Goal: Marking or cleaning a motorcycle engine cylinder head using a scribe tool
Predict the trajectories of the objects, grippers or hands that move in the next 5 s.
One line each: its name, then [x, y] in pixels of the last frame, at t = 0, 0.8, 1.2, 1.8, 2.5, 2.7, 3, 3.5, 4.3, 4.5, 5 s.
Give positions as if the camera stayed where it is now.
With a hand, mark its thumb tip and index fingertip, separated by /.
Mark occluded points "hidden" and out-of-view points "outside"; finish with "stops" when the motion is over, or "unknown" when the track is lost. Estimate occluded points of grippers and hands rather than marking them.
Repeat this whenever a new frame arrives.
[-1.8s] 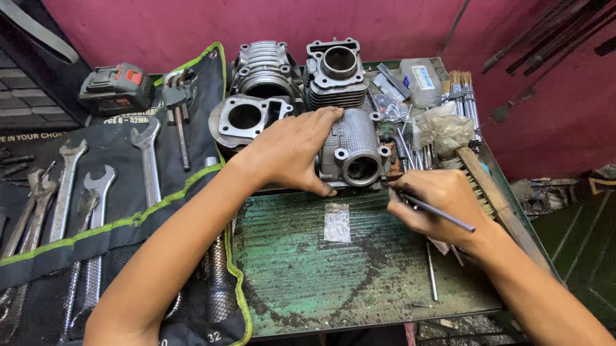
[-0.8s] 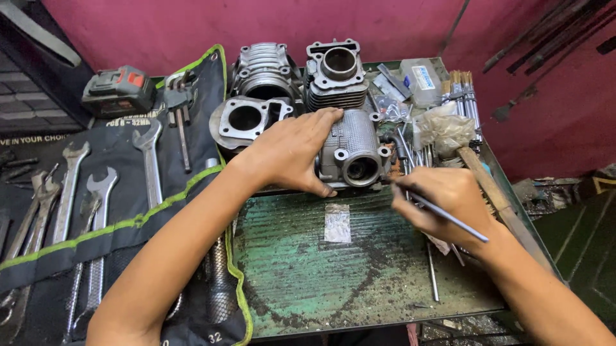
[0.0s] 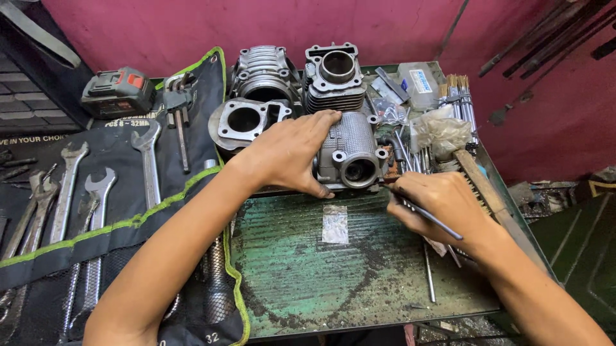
thin silver-handled brush tool: [422, 211] [442, 206] [425, 219] [408, 233] [445, 237] [455, 213] [455, 206] [438, 210] [428, 214] [438, 212] [432, 215]
left hand: [333, 200]/[338, 117] [328, 197]/[364, 114] [319, 201]/[356, 117] [323, 201]/[354, 117] [321, 202]/[369, 126] [332, 204]/[353, 122] [331, 193]/[345, 124] [338, 185]/[343, 112] [342, 183]/[343, 106] [343, 185]/[344, 108] [341, 188]/[343, 114]
right hand: [389, 204]/[401, 203] [401, 179]/[399, 171] [386, 196]/[384, 190] [374, 212]/[372, 208] [390, 201]/[390, 197] [418, 172]/[419, 167] [407, 171]/[408, 164] [400, 178]/[394, 170] [399, 180]/[393, 174] [404, 178]/[400, 172] [398, 181]/[395, 176]

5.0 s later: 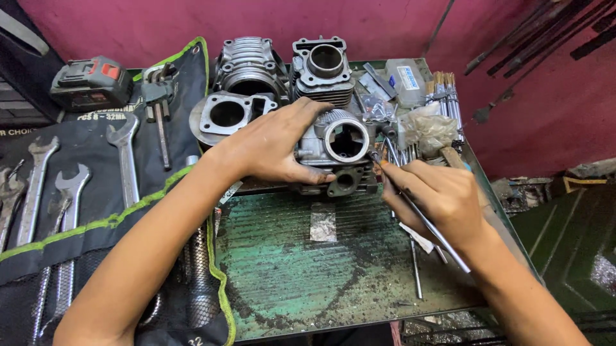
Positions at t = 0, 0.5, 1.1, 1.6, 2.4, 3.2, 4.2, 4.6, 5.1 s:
silver engine cylinder head: [332, 153] [333, 153] [333, 153] [332, 153] [332, 154] [333, 144] [330, 141] stops
thin silver-handled brush tool: [421, 213] [439, 209] [435, 207] [415, 212] [445, 180] [434, 186] [441, 177] stops
left hand: [329, 186]/[331, 109] [329, 187]/[330, 109] [329, 185]/[330, 108] [328, 185]/[330, 109] [327, 188]/[331, 111] [335, 170]/[325, 95] [333, 161]/[317, 99] stops
right hand: [387, 179]/[384, 174] [391, 176]/[389, 170] [387, 174]/[383, 169] [369, 185]/[362, 177] [387, 157]/[384, 154] [393, 154]/[393, 151] [397, 146]/[398, 141] [401, 141]/[399, 137] [395, 139]/[389, 134]

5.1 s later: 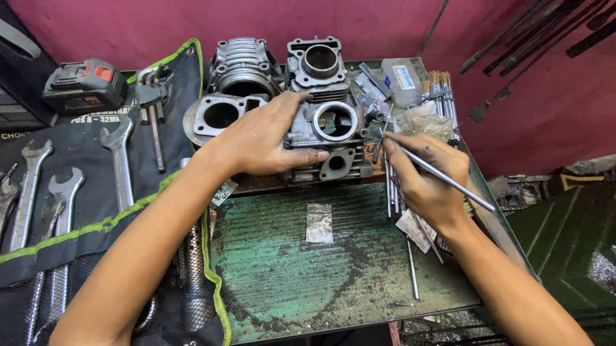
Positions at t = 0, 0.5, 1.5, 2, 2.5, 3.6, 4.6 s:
thin silver-handled brush tool: [435, 172] [427, 179] [409, 185] [414, 164] [435, 143] [427, 165] [439, 171]
right hand: [389, 139]/[382, 134] [376, 155]/[372, 151] [366, 163]/[359, 155] [369, 168]/[356, 149] [389, 149]/[380, 138] [381, 155]/[379, 142] [386, 148]/[388, 144]

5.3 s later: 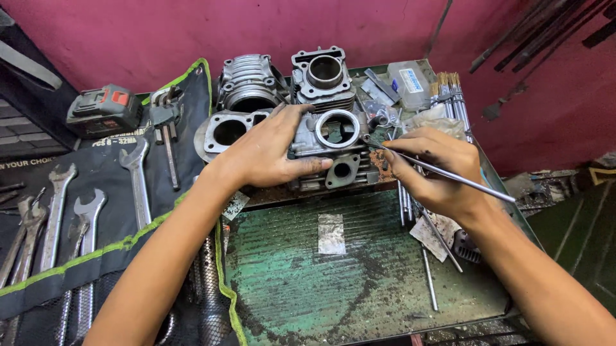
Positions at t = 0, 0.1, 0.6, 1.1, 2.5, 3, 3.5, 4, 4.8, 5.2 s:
thin silver-handled brush tool: [441, 171] [444, 175] [451, 174] [444, 172] [435, 188] [432, 187] [432, 184] [439, 185] [435, 197] [427, 187]
right hand: [388, 153]/[386, 149] [391, 150]/[390, 145] [389, 150]/[390, 145] [397, 142]/[398, 136] [380, 159]/[382, 155] [381, 160]/[379, 154] [387, 159]/[381, 153] [389, 158]/[386, 149] [380, 165]/[379, 159] [383, 159]/[380, 152]

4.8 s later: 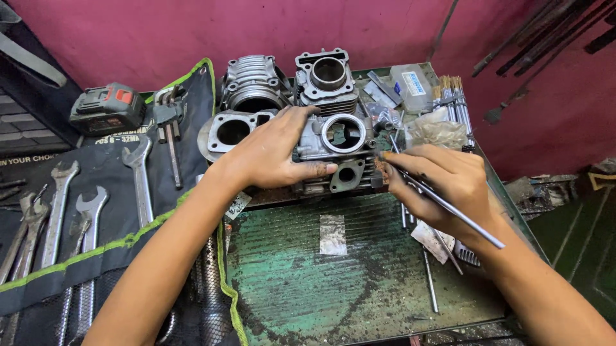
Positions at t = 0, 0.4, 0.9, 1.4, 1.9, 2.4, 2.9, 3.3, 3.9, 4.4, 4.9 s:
thin silver-handled brush tool: [439, 200] [430, 190] [431, 202] [436, 201] [438, 198] [437, 195] [433, 196] [437, 199] [435, 204] [433, 202] [430, 197]

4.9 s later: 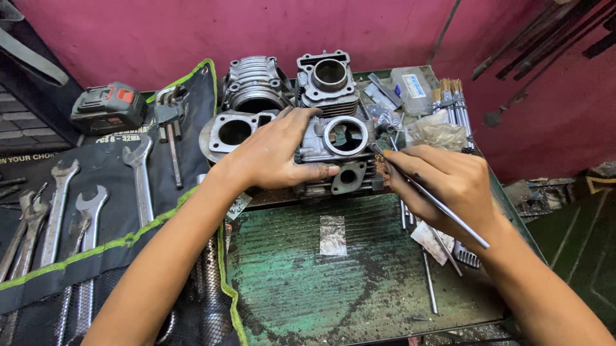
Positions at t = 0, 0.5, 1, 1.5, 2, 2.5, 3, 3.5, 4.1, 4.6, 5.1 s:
thin silver-handled brush tool: [431, 198] [435, 196] [443, 196] [440, 199] [457, 187] [434, 195] [434, 197] [441, 199] [439, 203] [435, 203] [432, 196]
right hand: [387, 167]/[386, 163] [389, 165]/[385, 161] [390, 168]/[386, 166] [389, 166]/[390, 165] [400, 157]/[398, 155] [390, 162]/[389, 159] [383, 164]/[384, 161] [386, 168]/[387, 167] [386, 170]/[386, 167] [383, 172]/[379, 167] [388, 163]/[386, 161]

